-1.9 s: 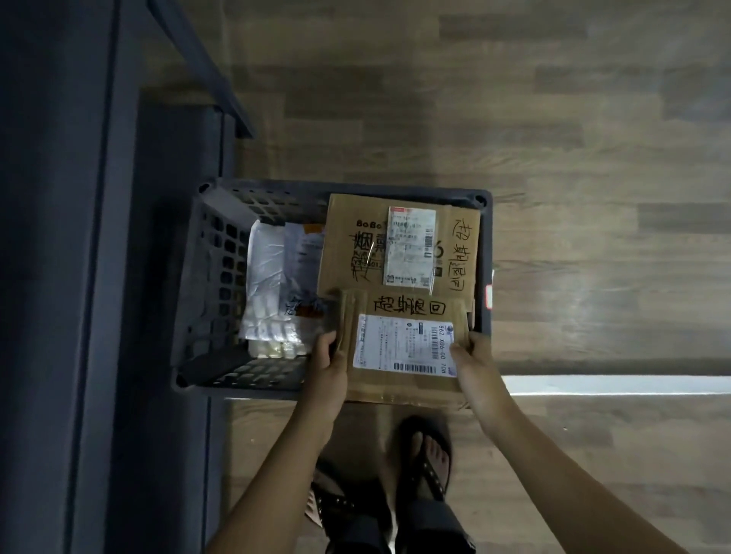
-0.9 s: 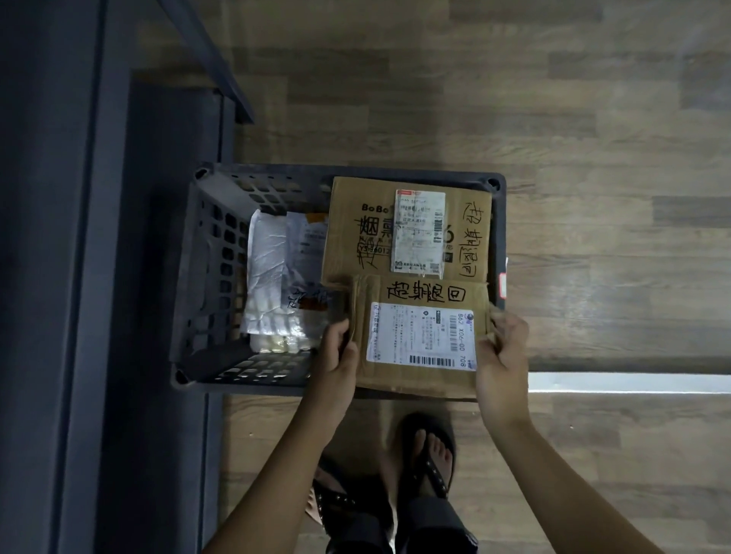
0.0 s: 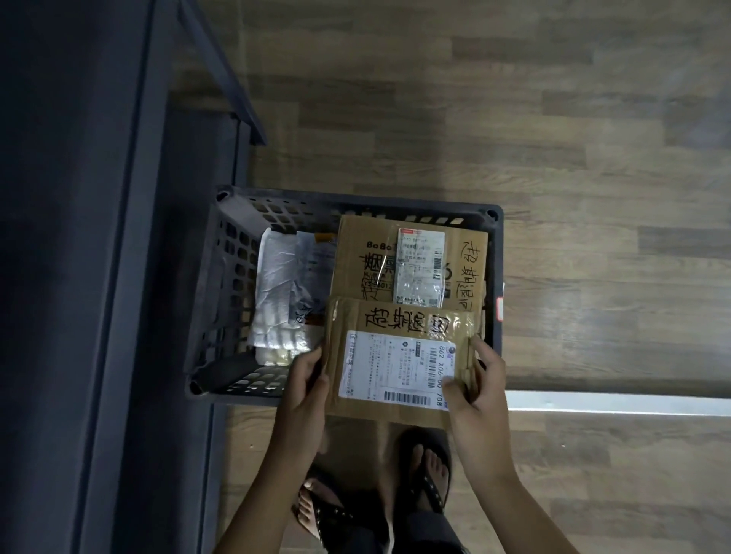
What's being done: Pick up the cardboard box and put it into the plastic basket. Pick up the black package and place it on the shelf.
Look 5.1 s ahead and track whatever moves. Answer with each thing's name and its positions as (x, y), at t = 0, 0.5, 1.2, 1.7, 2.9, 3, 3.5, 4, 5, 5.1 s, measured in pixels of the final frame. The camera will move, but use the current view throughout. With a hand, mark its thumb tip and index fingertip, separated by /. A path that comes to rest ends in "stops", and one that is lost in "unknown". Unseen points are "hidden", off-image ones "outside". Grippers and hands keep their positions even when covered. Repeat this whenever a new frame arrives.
small cardboard box with white label: (399, 363) (259, 343) (280, 337) (293, 340) (289, 332) stops
left hand: (326, 367)/(334, 345) (185, 345)/(188, 322) (220, 351)/(214, 324) (250, 357)/(232, 324) outside unknown
right hand: (442, 378)/(465, 334) (300, 372)/(309, 318) (313, 353)/(317, 316) (308, 360)/(310, 334) outside unknown

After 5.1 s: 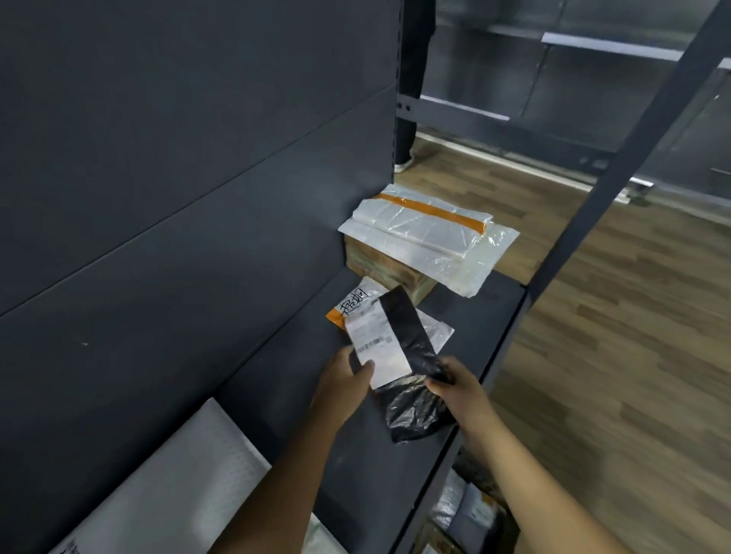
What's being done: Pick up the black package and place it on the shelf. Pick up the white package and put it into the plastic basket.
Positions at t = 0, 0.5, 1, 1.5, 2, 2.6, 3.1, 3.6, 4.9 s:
black plastic package: (399, 363) (400, 420) outside outside outside outside outside outside outside
left hand: (371, 357)/(353, 342) (350, 480)/(336, 452) unknown
right hand: (429, 382)/(427, 372) (496, 483)/(484, 439) unknown

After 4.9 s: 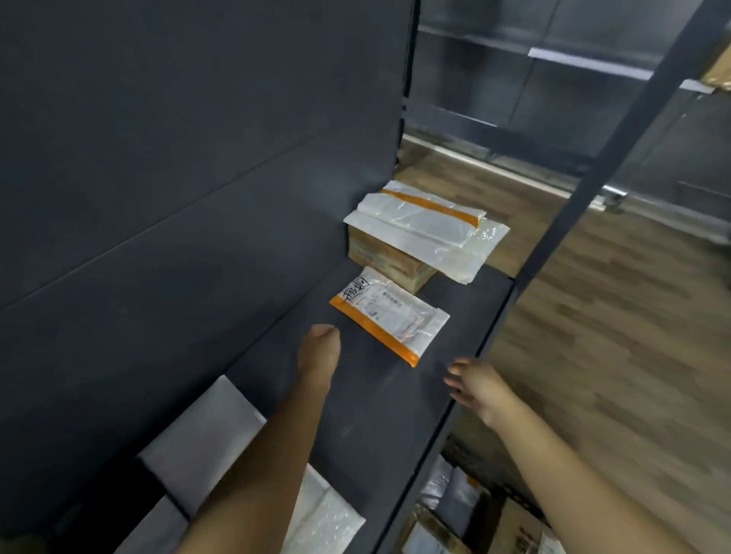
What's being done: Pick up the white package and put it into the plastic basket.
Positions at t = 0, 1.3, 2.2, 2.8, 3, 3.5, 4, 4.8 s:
white package with orange edge and handwriting: (389, 315) (414, 318) outside outside outside outside outside outside
left hand: (331, 333)/(341, 335) (375, 331)/(384, 326) outside outside outside outside outside outside
right hand: (452, 369)/(449, 363) (453, 380)/(455, 346) outside outside outside outside outside outside

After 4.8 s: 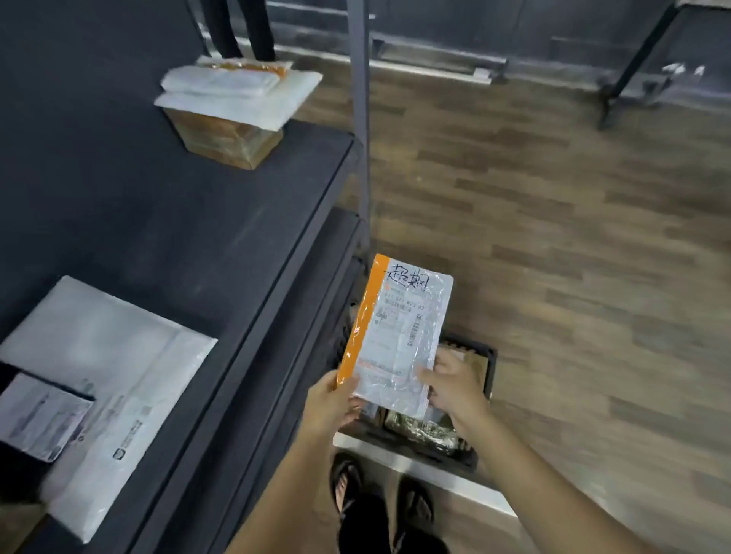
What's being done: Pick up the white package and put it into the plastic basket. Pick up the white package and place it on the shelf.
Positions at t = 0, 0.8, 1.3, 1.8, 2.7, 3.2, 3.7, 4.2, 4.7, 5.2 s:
white package with orange edge and handwriting: (396, 335) (372, 349) (373, 349) (373, 350) (371, 349) (366, 347) stops
left hand: (359, 377)/(361, 381) (354, 365)/(355, 359) (350, 348)/(350, 351) (354, 351)/(354, 358) (358, 348)/(354, 348) (352, 335)/(346, 330) (328, 305)/(319, 296) (163, 201)/(141, 187) (200, 124)/(176, 109) (198, 107)/(185, 88)
right hand: (417, 373)/(413, 356) (383, 364)/(384, 357) (380, 358)/(379, 358) (384, 352)/(384, 355) (376, 355)/(386, 343) (372, 333)/(380, 328) (336, 281)/(346, 270) (251, 175)/(268, 159) (239, 126)/(264, 99) (225, 93)/(225, 60)

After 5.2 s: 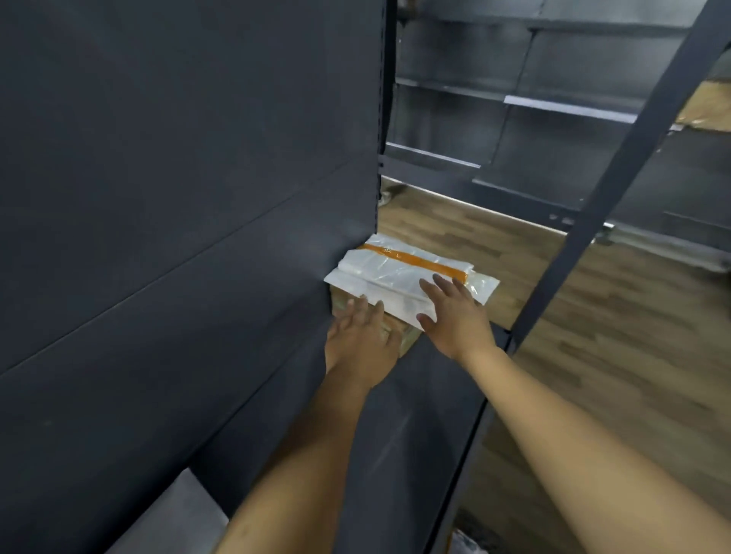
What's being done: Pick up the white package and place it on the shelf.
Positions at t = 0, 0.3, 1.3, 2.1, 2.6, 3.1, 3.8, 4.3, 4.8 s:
white package with orange tape: (405, 267) (405, 268) (391, 288) outside outside (204, 532) outside (205, 549) (217, 549)
left hand: (393, 326)/(378, 295) (405, 318)/(393, 297) (343, 307)/(350, 300) unknown
right hand: (420, 310)/(424, 273) (430, 305)/(422, 274) (482, 327)/(456, 323) unknown

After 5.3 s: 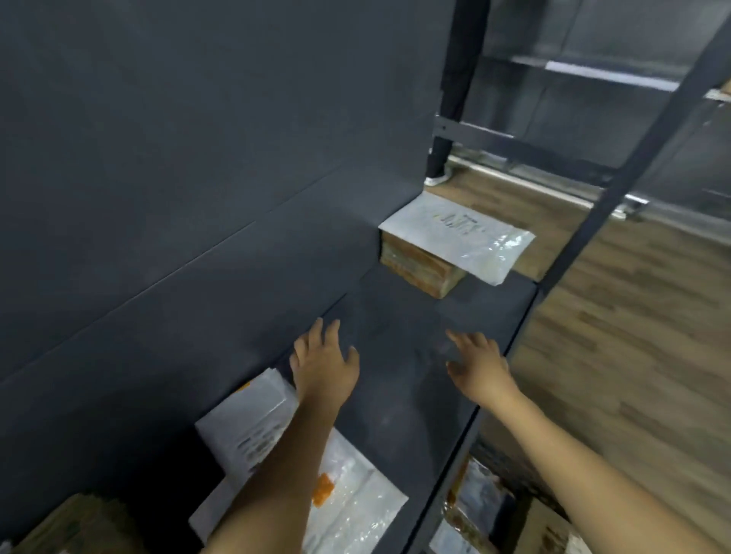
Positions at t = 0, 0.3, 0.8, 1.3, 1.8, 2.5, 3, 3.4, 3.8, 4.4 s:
large white bubble mailer: (457, 234) (457, 234) (457, 234) (462, 248) (457, 333) outside outside outside outside outside
left hand: (350, 344)/(332, 316) (428, 289)/(420, 262) (454, 284)/(459, 254) (450, 281)/(449, 253) (385, 349)/(341, 298) outside outside outside outside outside
right hand: (449, 357)/(449, 326) (510, 318)/(517, 297) (493, 273)/(493, 259) (514, 298)/(513, 278) (552, 349)/(548, 330) (552, 388)/(529, 331) outside/(379, 533) outside/(451, 544) (409, 489)/(407, 334) outside

